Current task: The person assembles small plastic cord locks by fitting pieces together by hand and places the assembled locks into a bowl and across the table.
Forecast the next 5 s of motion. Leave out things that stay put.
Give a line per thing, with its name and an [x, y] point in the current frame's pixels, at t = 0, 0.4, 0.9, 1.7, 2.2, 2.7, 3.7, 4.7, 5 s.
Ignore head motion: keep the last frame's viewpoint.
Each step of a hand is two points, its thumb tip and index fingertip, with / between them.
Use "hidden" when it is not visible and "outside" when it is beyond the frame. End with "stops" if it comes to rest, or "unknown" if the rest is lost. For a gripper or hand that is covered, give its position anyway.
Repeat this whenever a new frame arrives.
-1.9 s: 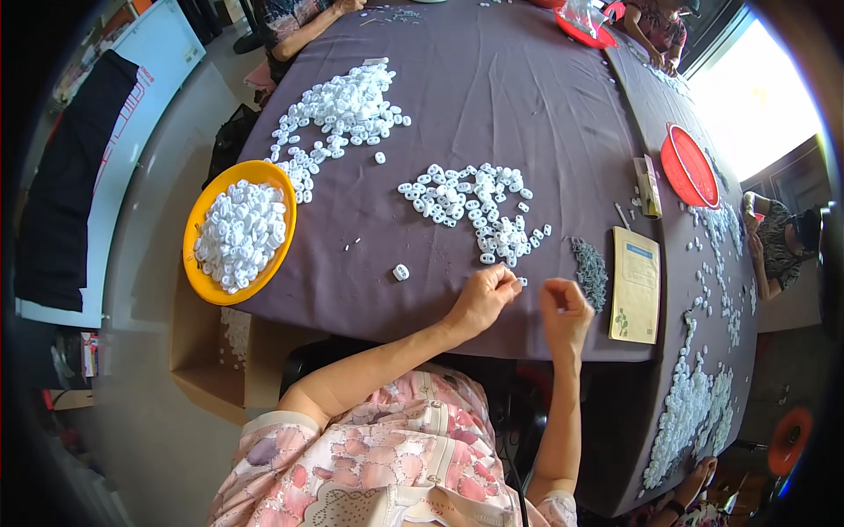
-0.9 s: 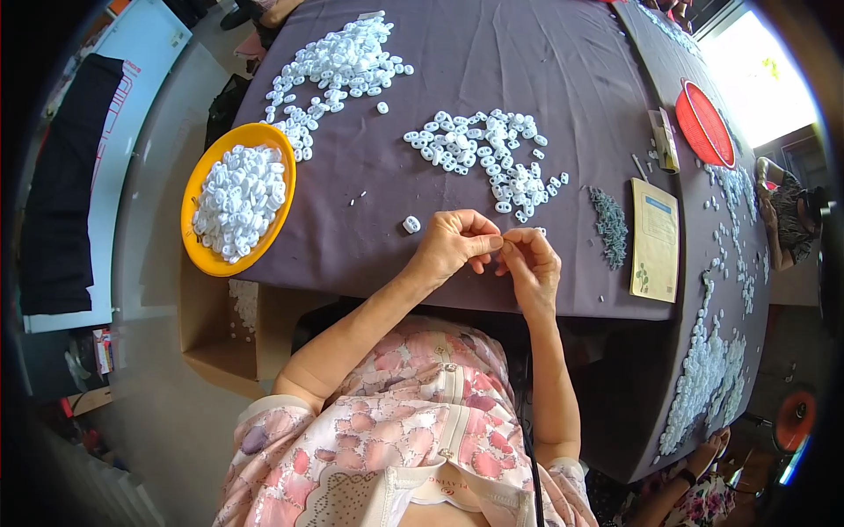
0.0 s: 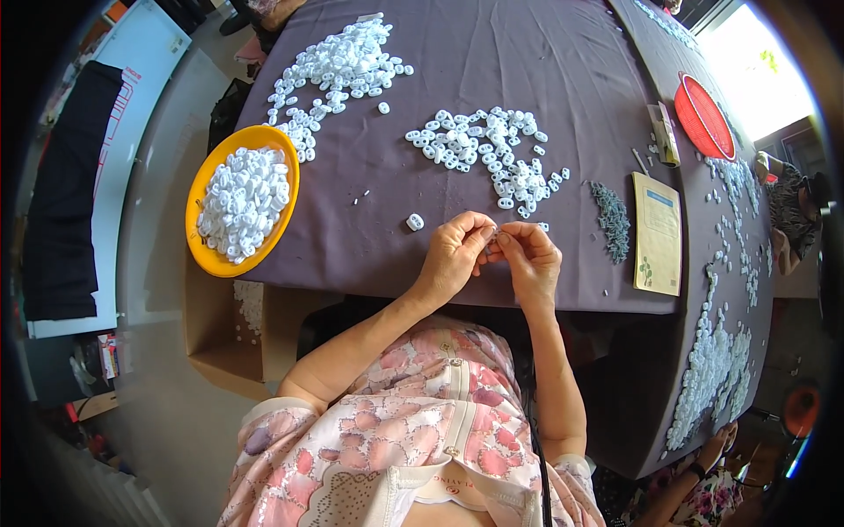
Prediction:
white plastic cord lock half: [505, 203] [505, 203] [505, 203] [503, 202] [505, 209] [495, 213] [496, 218] [495, 227] [492, 230]
right hand: [503, 234]/[501, 230] [499, 235]/[497, 232] [500, 235]/[494, 232] [517, 207]/[516, 196] [506, 213]/[508, 207] [501, 218]/[500, 209] [489, 232]/[499, 212] [486, 232]/[491, 215] [487, 235]/[489, 217]

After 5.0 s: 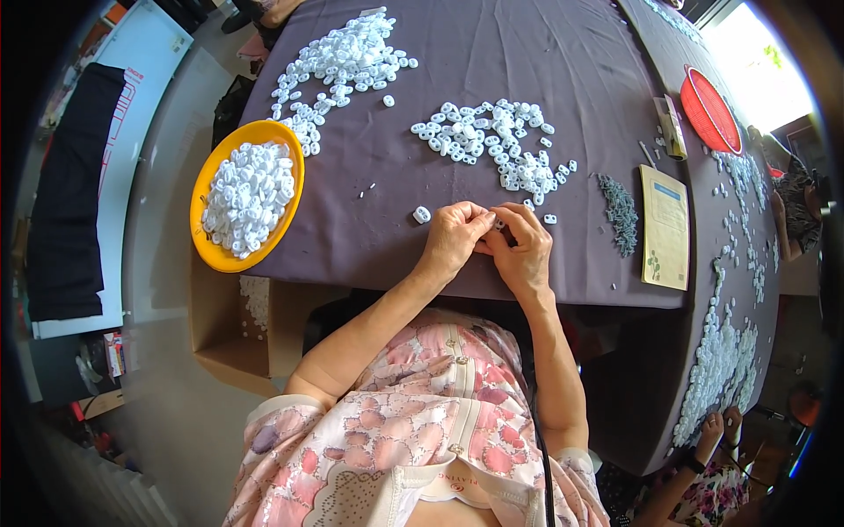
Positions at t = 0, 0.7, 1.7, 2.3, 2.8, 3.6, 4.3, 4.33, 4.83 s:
right hand: [494, 227]/[495, 210] [493, 229]/[494, 213] [492, 229]/[493, 211] [492, 228]/[494, 212] [492, 228]/[495, 208] [508, 213]/[508, 206] [509, 216]/[507, 207] stops

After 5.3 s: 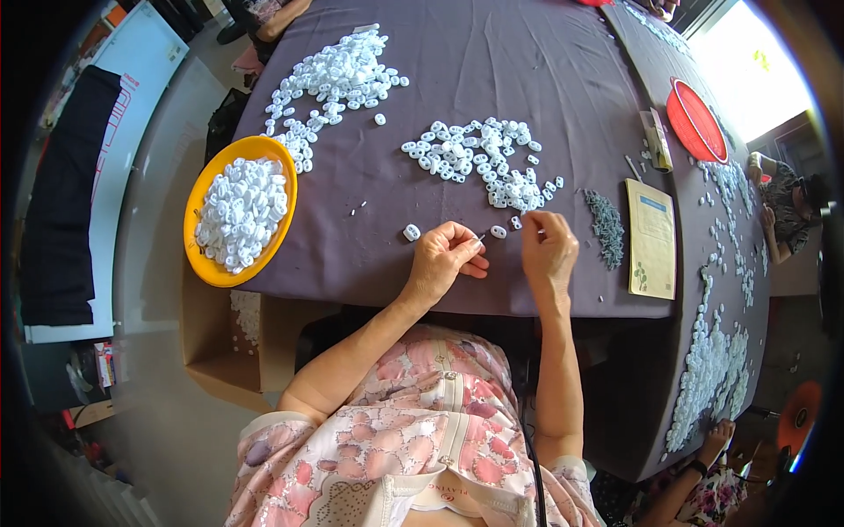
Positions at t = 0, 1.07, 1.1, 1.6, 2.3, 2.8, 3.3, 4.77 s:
white plastic cord lock half: [525, 213] [509, 227] [509, 228] [495, 232] [484, 232] [488, 233] [491, 239] [483, 245]
right hand: [528, 218]/[530, 219] [511, 232]/[507, 219] [510, 232]/[507, 220] [498, 234]/[490, 223] [490, 238]/[486, 226] [484, 246]/[488, 225] [484, 245]/[487, 226] [480, 248]/[482, 236]

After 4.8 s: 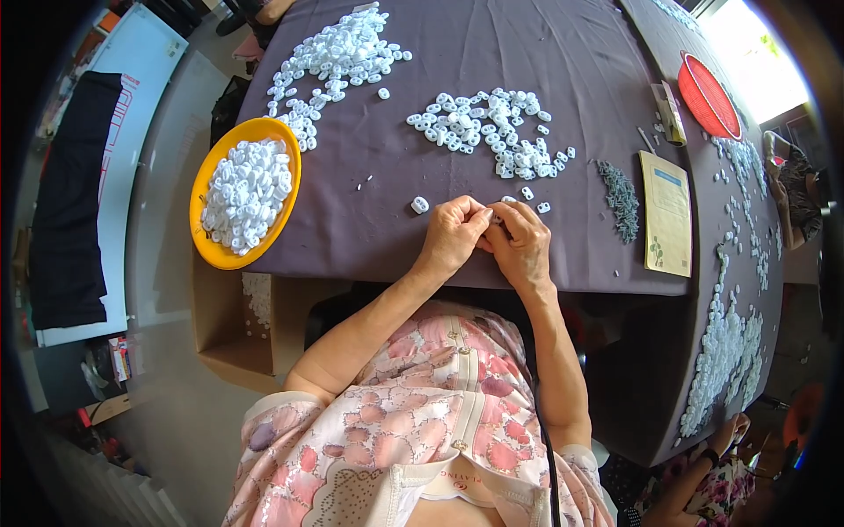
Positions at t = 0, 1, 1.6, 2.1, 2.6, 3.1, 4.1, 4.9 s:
white plastic cord lock body: [493, 216] hidden [396, 196] stops
white plastic cord lock body: [526, 192] [526, 192] [526, 192] [526, 192] [511, 204] [495, 217] stops
left hand: [488, 208]/[489, 220] [425, 190]/[414, 192] [515, 216]/[517, 219] [516, 206]/[514, 201] [522, 199]/[519, 195] [492, 205]/[490, 205] [491, 210]/[491, 216] [490, 211]/[492, 217]
right hand: [492, 220]/[492, 208] [512, 206]/[516, 201] [573, 220]/[573, 214] [603, 213]/[606, 213] [585, 220]/[583, 214] [504, 220]/[503, 212] [506, 218]/[505, 208] [498, 219]/[499, 211]

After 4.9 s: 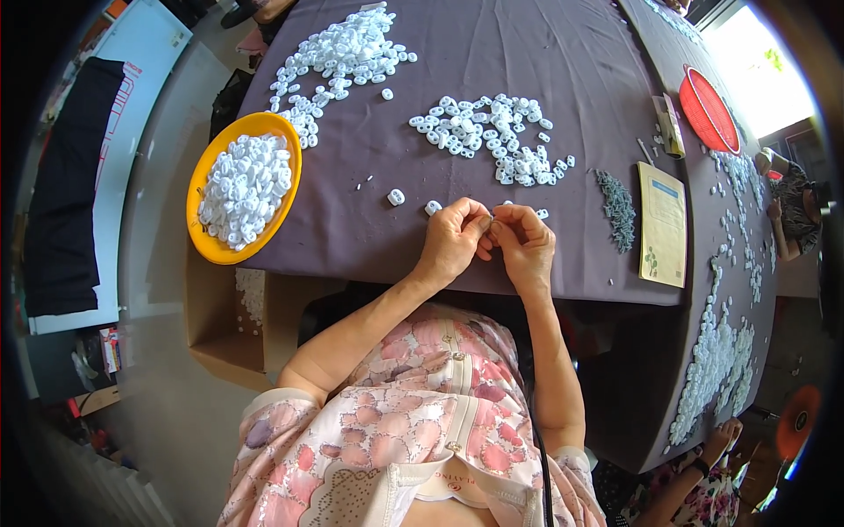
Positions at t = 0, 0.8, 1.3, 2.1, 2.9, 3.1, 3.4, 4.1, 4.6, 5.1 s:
white plastic cord lock half: [508, 204] [507, 208] [503, 207] [495, 211] [502, 206] [504, 215] [503, 217] [499, 223] [499, 224] hidden
right hand: [495, 224]/[497, 216] [523, 206]/[529, 206] [506, 207]/[504, 200] [500, 213]/[498, 204] [506, 219]/[505, 193] [504, 225]/[502, 199] [498, 223]/[499, 200] [495, 226]/[496, 208] [496, 227]/[498, 212] [488, 227]/[489, 214]

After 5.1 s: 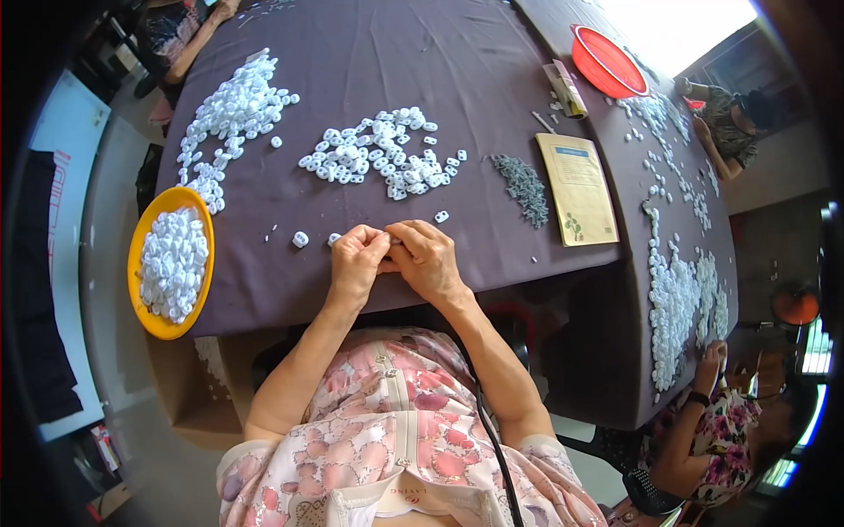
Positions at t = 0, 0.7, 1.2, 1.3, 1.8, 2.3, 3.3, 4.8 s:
white plastic cord lock body: [392, 240] [396, 236] [392, 234] [394, 233] [375, 244] [353, 239] [310, 230] [310, 230]
white plastic cord lock half: [440, 216] [440, 216] [440, 216] [440, 216] [440, 216] [440, 216] [418, 232] [400, 245]
left hand: [385, 232]/[389, 237] [391, 228]/[396, 234] [391, 229]/[395, 234] [393, 227]/[396, 233] [372, 242]/[365, 247] [346, 230]/[340, 228] [418, 231]/[417, 223] [398, 239]/[406, 243]
right hand: [395, 242]/[392, 229] [399, 240]/[397, 225] [396, 237]/[394, 226] [397, 236]/[395, 226] [485, 206]/[483, 202] [487, 158]/[488, 157] [432, 230]/[430, 227] [412, 240]/[409, 233]

